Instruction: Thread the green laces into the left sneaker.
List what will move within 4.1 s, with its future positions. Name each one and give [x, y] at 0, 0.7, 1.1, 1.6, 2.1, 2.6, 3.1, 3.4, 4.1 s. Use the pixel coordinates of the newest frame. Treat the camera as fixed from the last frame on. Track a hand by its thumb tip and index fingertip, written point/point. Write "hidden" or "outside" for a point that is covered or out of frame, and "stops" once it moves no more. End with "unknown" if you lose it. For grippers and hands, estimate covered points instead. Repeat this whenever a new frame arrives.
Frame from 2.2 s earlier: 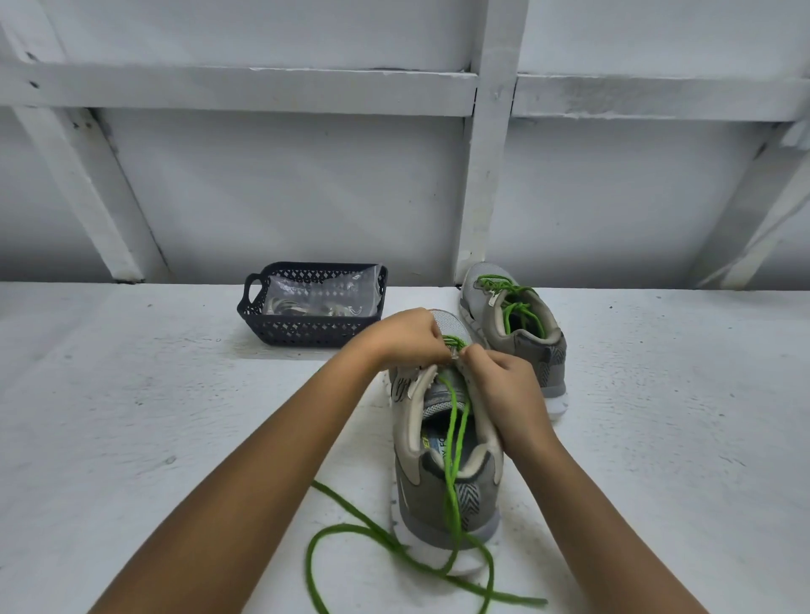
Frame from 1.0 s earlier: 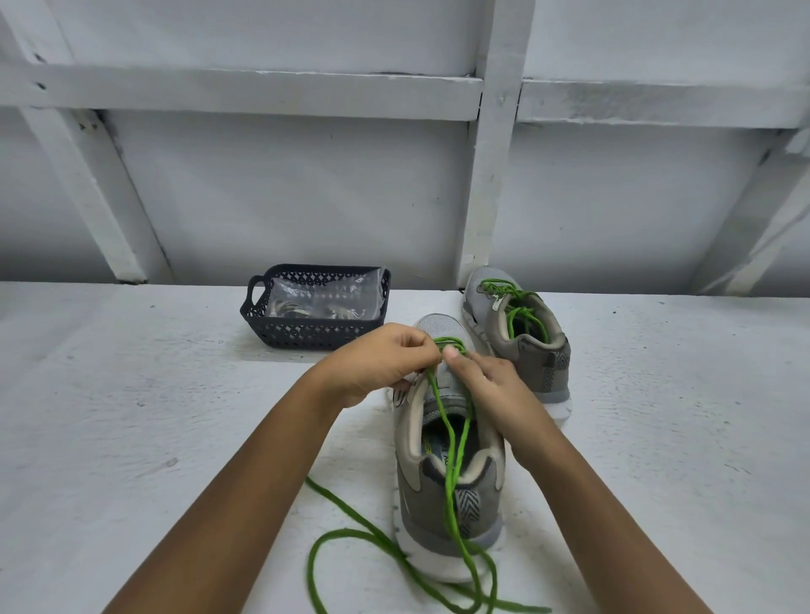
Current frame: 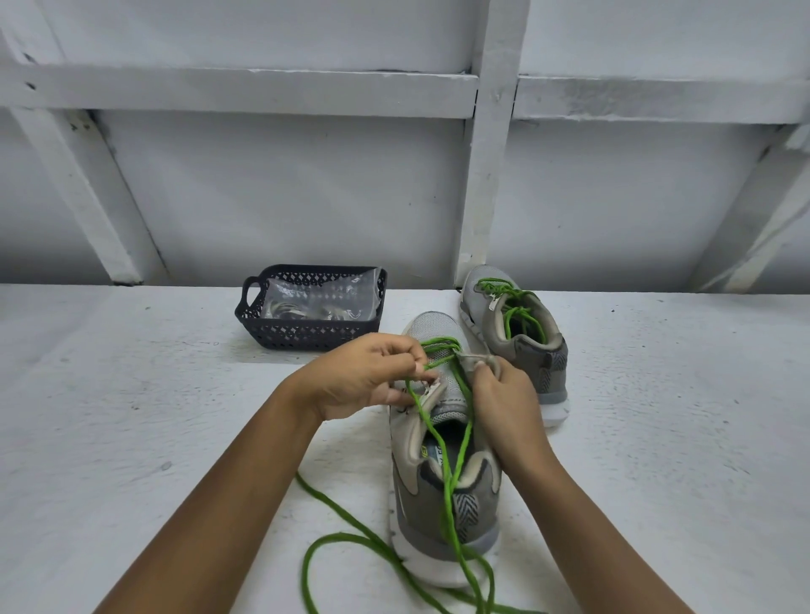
green shoelace: [449, 481] [443, 485] [440, 488] [440, 487] [440, 480] [449, 470] [448, 479] [450, 497] [398, 432]
left hand: [420, 369]/[419, 374] [443, 339]/[443, 341] [432, 327]/[432, 328] [454, 328]/[451, 330] [433, 325]/[453, 327] [451, 388]/[453, 394] [476, 448]/[422, 459] [409, 338]/[414, 354] [412, 220]/[438, 226]
right hand: [480, 363]/[467, 378] [455, 384]/[438, 364] [451, 382]/[445, 373] [461, 380]/[454, 376] [435, 394]/[441, 400] [490, 337]/[470, 352] [482, 361]/[475, 403] [483, 413]/[472, 420] [407, 322]/[401, 366]

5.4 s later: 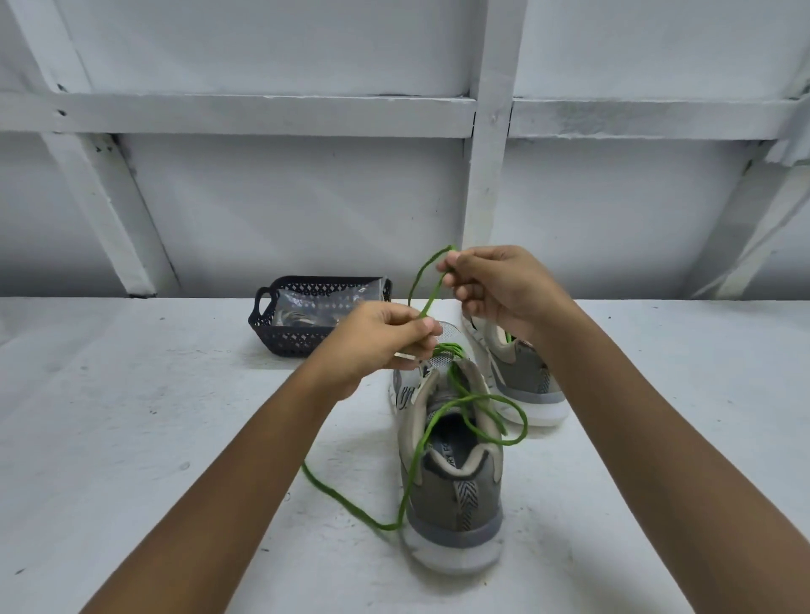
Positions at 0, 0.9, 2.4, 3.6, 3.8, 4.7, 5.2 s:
green shoelace: [440, 411] [446, 411] [452, 407] [461, 400] [458, 402] [458, 409] [461, 403]
left hand: [432, 317]/[442, 332] [410, 354]/[411, 354] [418, 371]/[416, 342] [413, 370]/[424, 364] [413, 371]/[416, 360] [415, 371]/[419, 362] [421, 372]/[424, 333]
right hand: [444, 254]/[436, 272] [434, 354]/[429, 355] [458, 329]/[455, 334] [436, 348]/[437, 358] [457, 319]/[462, 327] [432, 346]/[444, 356] [422, 298]/[413, 301]

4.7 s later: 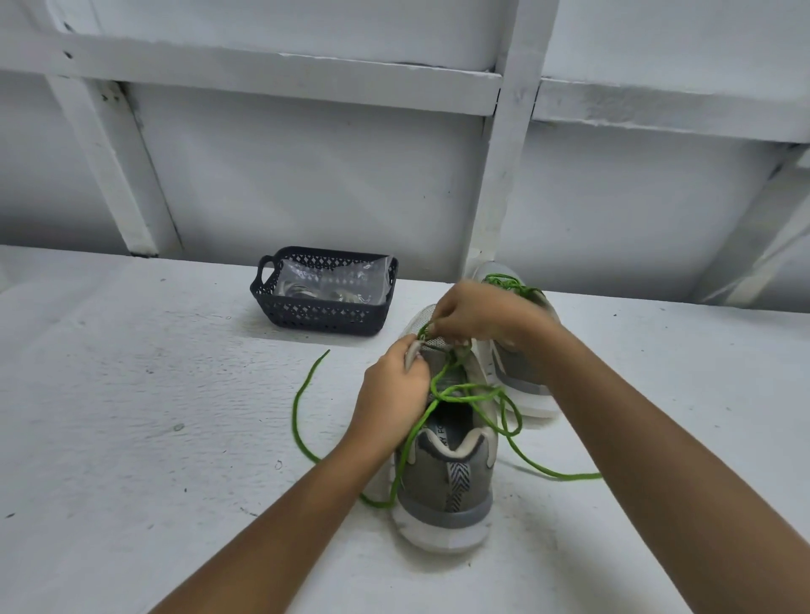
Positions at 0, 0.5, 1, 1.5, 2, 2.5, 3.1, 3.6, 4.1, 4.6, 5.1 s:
green shoelace: [456, 392] [460, 387] [463, 387] [464, 389] [463, 387] [469, 396] [446, 410] [442, 408] [446, 413] [462, 376] [489, 377]
left hand: [416, 352]/[420, 343] [422, 352]/[428, 314] [422, 335]/[438, 327] [421, 330]/[436, 320] [422, 362]/[412, 328] [420, 361]/[412, 328] [422, 359]/[419, 332] [422, 360]/[418, 331] [424, 360]/[422, 332] [476, 320]/[494, 354] [471, 257]/[483, 271]
right hand: [435, 328]/[446, 339] [429, 278]/[420, 280] [436, 286]/[420, 265] [428, 350]/[432, 354] [440, 330]/[439, 342] [501, 395]/[473, 398] [444, 354]/[448, 347] [444, 384]/[457, 398] [454, 391]/[467, 403] [458, 222]/[445, 221] [460, 238]/[446, 241]

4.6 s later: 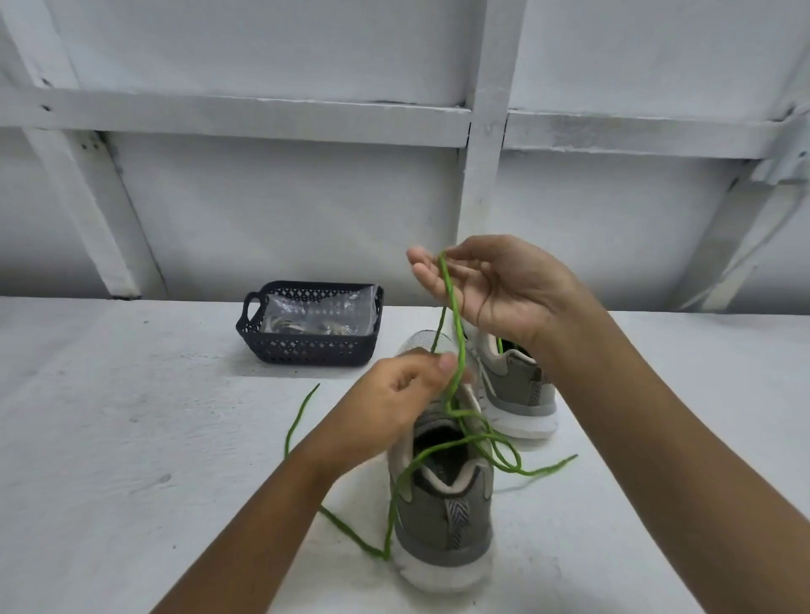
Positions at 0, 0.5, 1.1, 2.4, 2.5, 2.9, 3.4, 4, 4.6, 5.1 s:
green shoelace: [453, 408] [479, 407] [465, 431] [457, 433] [456, 433] [455, 433] [454, 433] [451, 431] [454, 428] [434, 431]
left hand: [463, 353]/[483, 384] [452, 293]/[466, 306] [438, 306]/[446, 330] [448, 371]/[443, 388] [436, 379]/[444, 380] [438, 379]/[452, 377] [440, 378]/[451, 377] [441, 376]/[457, 379] [441, 379]/[452, 380] [421, 362]/[429, 375]
right hand: [439, 255]/[426, 255] [442, 269]/[428, 273] [442, 319]/[437, 327] [475, 375]/[470, 370] [470, 367]/[473, 364] [462, 362]/[466, 353] [462, 357]/[460, 358] [457, 362]/[453, 362] [458, 366]/[455, 362] [441, 378]/[453, 351]

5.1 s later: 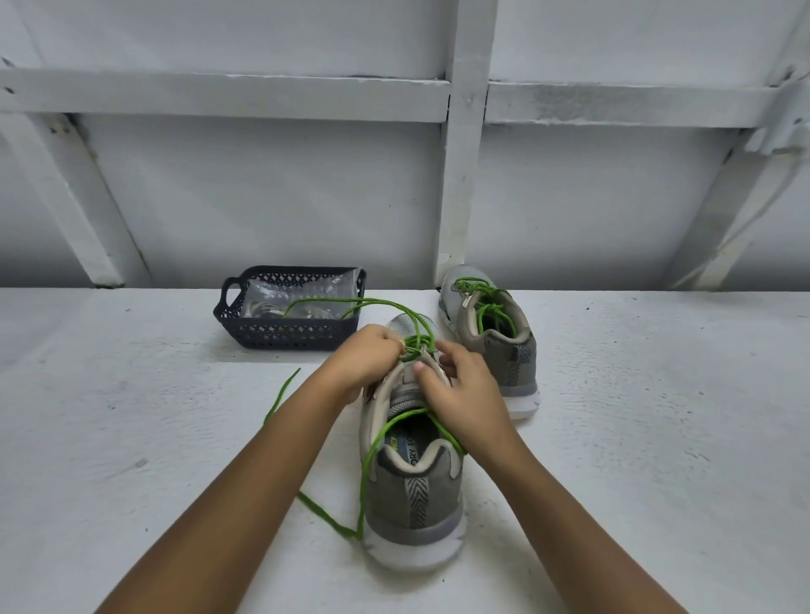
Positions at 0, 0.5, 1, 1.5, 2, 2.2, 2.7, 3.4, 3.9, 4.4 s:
green shoelace: [411, 413] [393, 386] [399, 414] [395, 414] [394, 416] [395, 415] [379, 431] [389, 421] [382, 427] [395, 412]
left hand: [399, 345]/[406, 358] [290, 307]/[298, 305] [407, 347]/[405, 349] [381, 310]/[384, 319] [400, 325]/[398, 316] [420, 353]/[410, 360] [361, 330]/[357, 342] [419, 356]/[410, 366] [420, 359]/[414, 377] [398, 362]/[415, 382]
right hand: [416, 360]/[430, 332] [432, 360]/[445, 389] [431, 361]/[450, 392] [432, 359]/[452, 390] [431, 361]/[450, 389] [432, 361]/[443, 392] [431, 361]/[448, 391] [433, 364]/[451, 392] [435, 361]/[447, 391] [421, 334]/[419, 336]

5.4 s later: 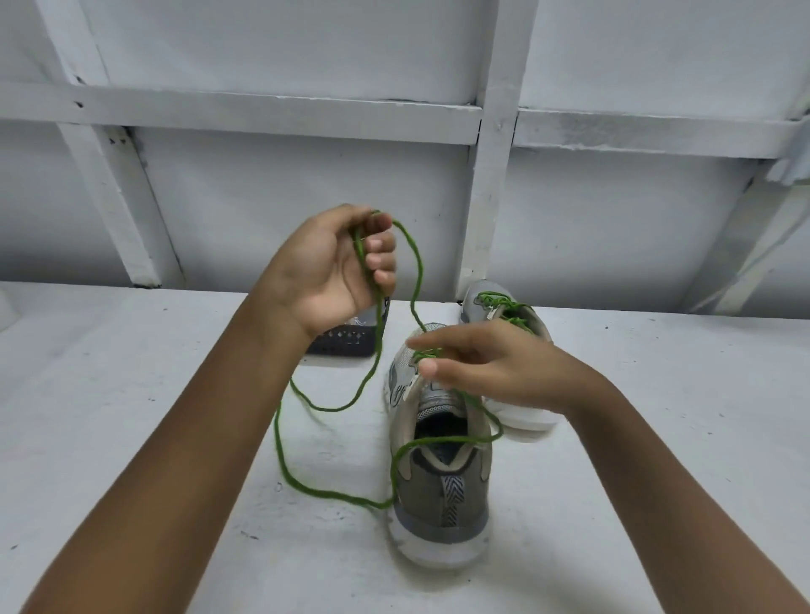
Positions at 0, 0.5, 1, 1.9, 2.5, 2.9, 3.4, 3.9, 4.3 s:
green shoelace: [402, 449] [410, 442] [415, 443] [429, 444] [435, 447] [437, 446] [440, 440] [459, 399] [459, 399]
left hand: [373, 210]/[385, 223] [401, 263]/[434, 305] [391, 352]/[407, 356] [401, 355]/[404, 348] [413, 359]/[414, 355] [417, 356]/[425, 377] [416, 383]/[404, 335] [410, 386]/[404, 338] [406, 388]/[405, 341]
right hand: [417, 359]/[400, 347] [433, 261]/[421, 289] [491, 217]/[470, 227] [417, 363]/[425, 368] [422, 363]/[424, 369] [426, 367]/[425, 373] [429, 368]/[437, 373] [478, 337]/[486, 341] [484, 317]/[472, 328]

